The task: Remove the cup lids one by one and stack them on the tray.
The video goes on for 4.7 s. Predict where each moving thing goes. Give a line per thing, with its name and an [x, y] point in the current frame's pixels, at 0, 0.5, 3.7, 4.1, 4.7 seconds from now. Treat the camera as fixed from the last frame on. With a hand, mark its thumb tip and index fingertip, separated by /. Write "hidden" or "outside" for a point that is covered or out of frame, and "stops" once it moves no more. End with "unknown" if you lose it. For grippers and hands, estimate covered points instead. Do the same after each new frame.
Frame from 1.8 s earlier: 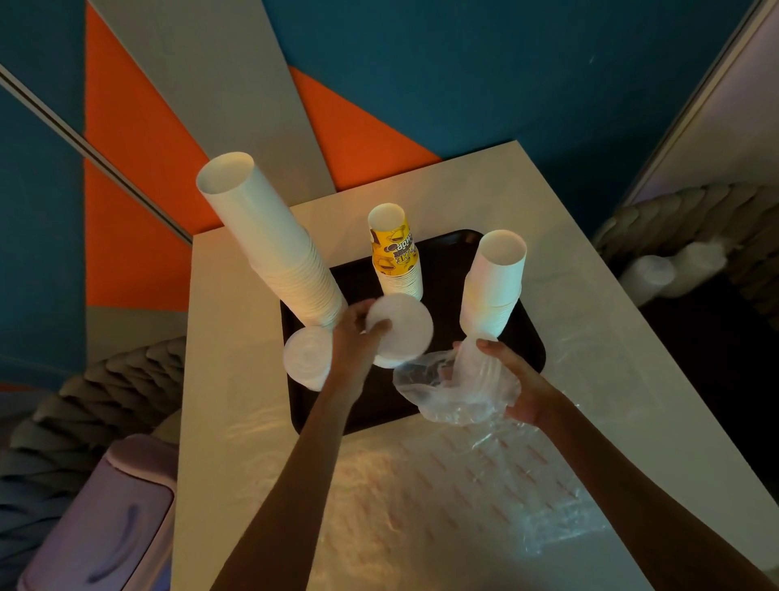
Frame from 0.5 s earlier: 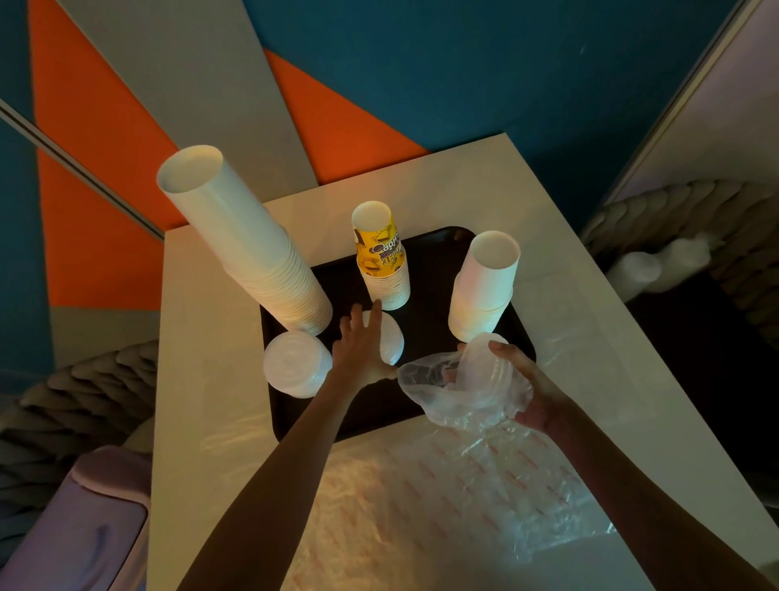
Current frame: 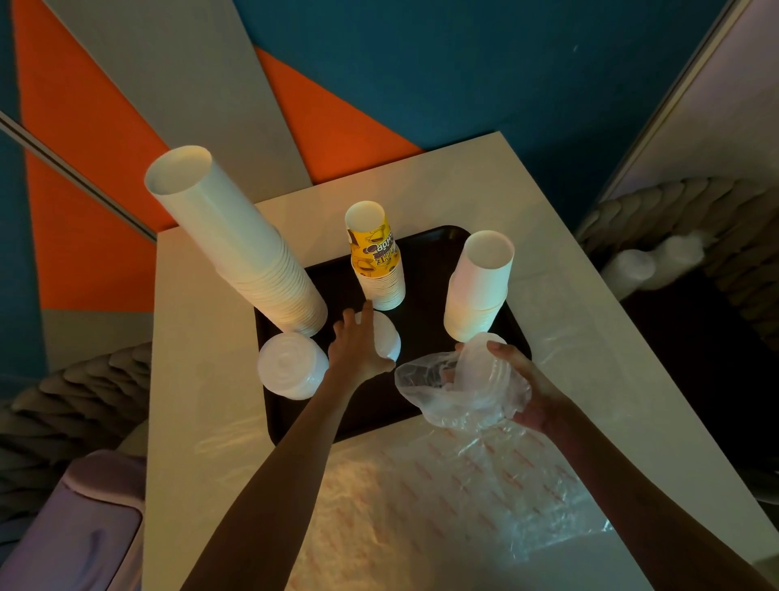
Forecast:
clear plastic bag: [458, 391] [449, 390] [448, 393] [442, 399] [450, 390]
white plastic cup lids: [376, 339] [371, 337] [362, 380] [362, 380] hidden
white plastic cup lids: [483, 366] [474, 364] [420, 353] [374, 327] [365, 333]
left hand: [393, 362]/[366, 297] [393, 359]/[361, 295] [415, 353]/[397, 329] [358, 321]/[349, 300] [359, 316]/[354, 298]
right hand: [490, 355]/[450, 348] [483, 354]/[443, 348] [445, 340]/[428, 350] [445, 339]/[436, 356] [456, 330]/[448, 353]

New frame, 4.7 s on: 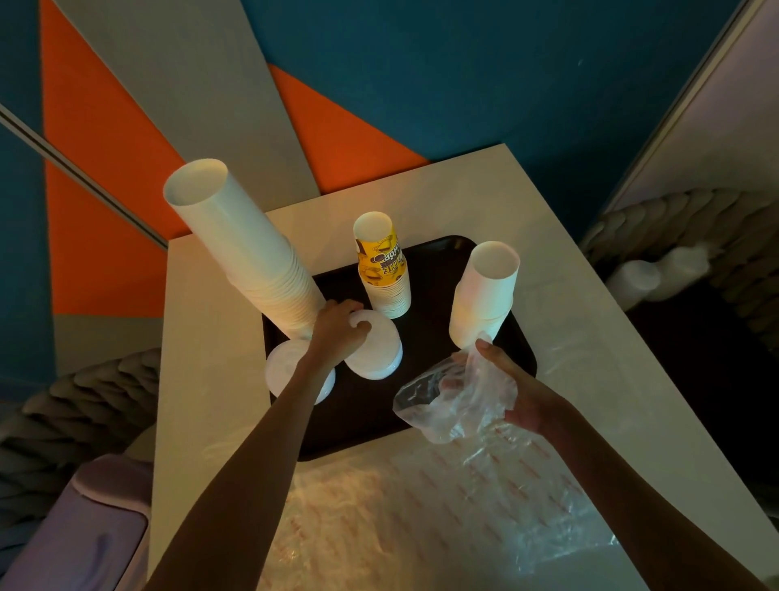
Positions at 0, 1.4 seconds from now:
left hand: [365, 324]/[360, 306] [392, 370]/[372, 304]
right hand: [462, 339]/[454, 361] [485, 358]/[449, 363]

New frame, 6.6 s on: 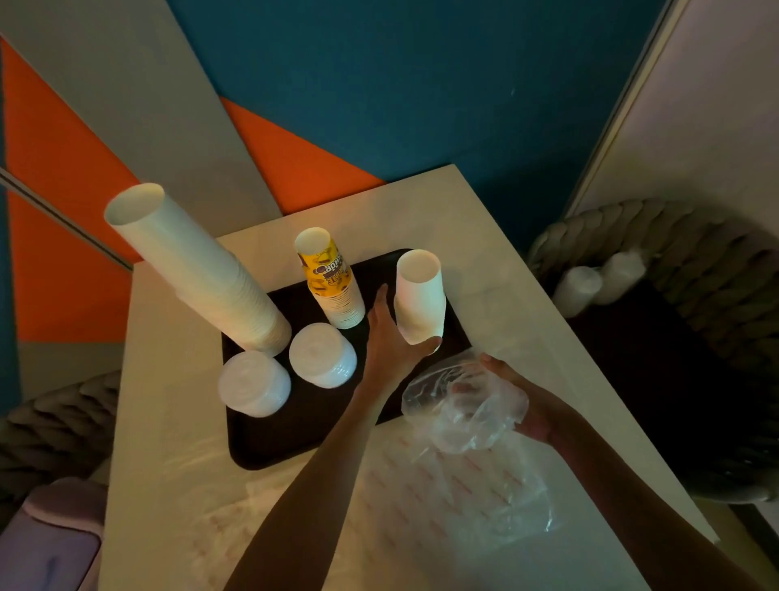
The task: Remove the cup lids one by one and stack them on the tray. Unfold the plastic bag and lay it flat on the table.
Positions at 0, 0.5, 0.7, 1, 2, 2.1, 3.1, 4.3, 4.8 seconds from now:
clear plastic bag: [463, 403] [492, 374] [495, 356] [491, 344] [461, 376] [451, 371] [420, 384] [418, 421] [460, 409]
short stack of white paper cups: [420, 297] [415, 278] [406, 256] [404, 245] [405, 253] stops
left hand: [441, 339]/[383, 285] [437, 304]/[389, 271] [429, 281]/[382, 252] [426, 269]/[375, 249] [439, 399]/[430, 393] [418, 382]/[410, 380] [363, 376]/[332, 364] [354, 373]/[343, 361] [398, 367]/[396, 369]
right hand: [473, 367]/[455, 378] [529, 335]/[480, 344] [529, 318]/[480, 329] [511, 294]/[479, 312] [470, 335]/[453, 357] [476, 313]/[450, 339] [442, 338]/[449, 338] [447, 331]/[438, 338] [452, 326]/[442, 332]

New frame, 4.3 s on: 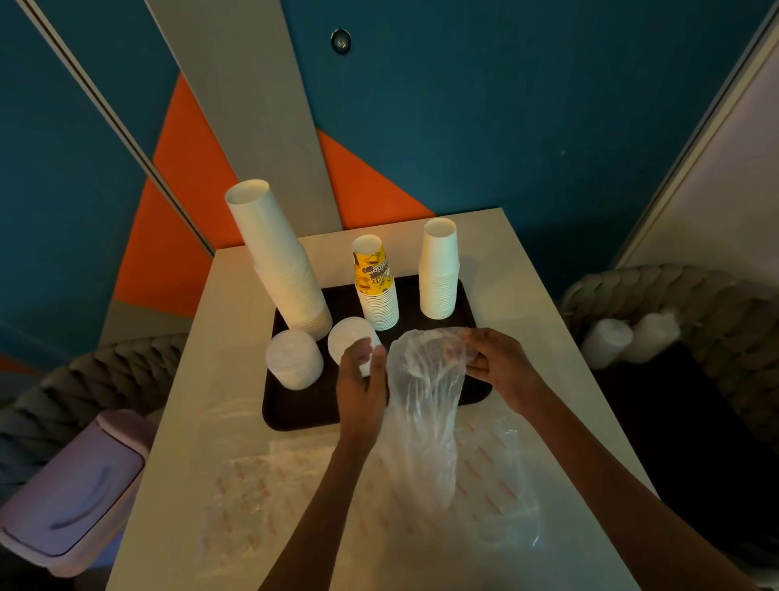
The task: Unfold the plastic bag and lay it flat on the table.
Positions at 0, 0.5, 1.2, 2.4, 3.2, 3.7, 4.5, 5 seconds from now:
clear plastic bag: [425, 402] [463, 399] [434, 388] [443, 370] [428, 361] [467, 372] [431, 374] [416, 370]
left hand: [379, 349]/[372, 341] [416, 355]/[414, 357] [381, 335]/[382, 336] [362, 322]/[371, 324] [327, 332]/[321, 332] [439, 331]/[438, 332] [350, 301]/[358, 310] [323, 320]/[335, 322]
right hand: [463, 331]/[454, 335] [468, 326]/[458, 329] [483, 326]/[473, 321] [501, 317]/[489, 323] [485, 307]/[477, 310] [464, 314]/[455, 325] [506, 328]/[479, 346] [509, 315]/[469, 325]

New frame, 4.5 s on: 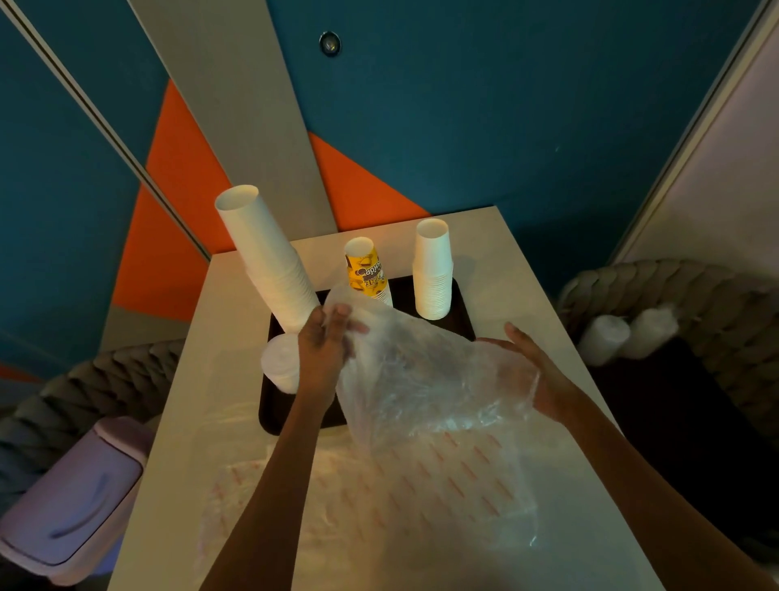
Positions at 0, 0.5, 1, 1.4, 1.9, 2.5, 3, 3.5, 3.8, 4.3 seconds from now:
clear plastic bag: [424, 375] [409, 372] [404, 372] [404, 373] [408, 380] [397, 399] [390, 437] [359, 467] [355, 468] [344, 474]
left hand: [341, 305]/[349, 313] [315, 323]/[327, 326] [307, 329]/[319, 334] [308, 333]/[320, 338] [316, 349]/[327, 352] [309, 378]/[312, 405] [321, 452]/[329, 455] [298, 469]/[305, 474] [290, 478]/[298, 497] [260, 468]/[269, 471]
right hand: [498, 328]/[472, 347] [500, 315]/[462, 326] [462, 339]/[447, 333] [488, 326]/[487, 334] [478, 327]/[472, 338] [462, 367]/[457, 365] [453, 398]/[450, 400] [429, 478]/[434, 480] [429, 460]/[425, 463] [441, 445]/[431, 444]

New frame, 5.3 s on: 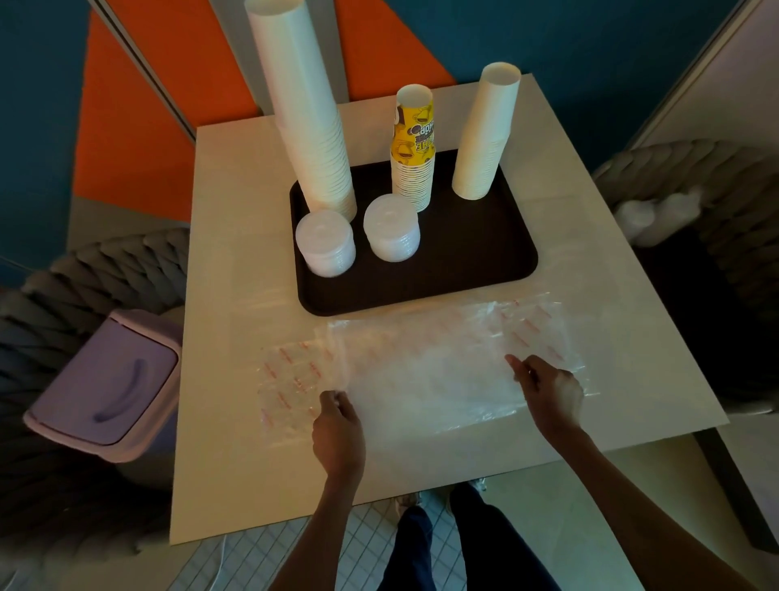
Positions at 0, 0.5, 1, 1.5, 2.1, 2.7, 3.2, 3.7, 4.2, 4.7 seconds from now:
left hand: [340, 396]/[339, 398] [338, 399]/[322, 397] [376, 355]/[369, 330] [372, 350]/[359, 328] [380, 350]/[361, 325] [392, 376]/[378, 353] [408, 384]/[375, 354] [411, 369]/[382, 339] [561, 292]/[552, 278] [707, 214]/[690, 209]
right hand: [513, 352]/[520, 383] [448, 347]/[450, 335] [390, 342]/[387, 322] [390, 348]/[387, 326] [444, 339]/[459, 310] [406, 376]/[407, 347] [442, 370]/[453, 335] [479, 342]/[481, 331] [611, 277]/[607, 268] [742, 204]/[729, 208]

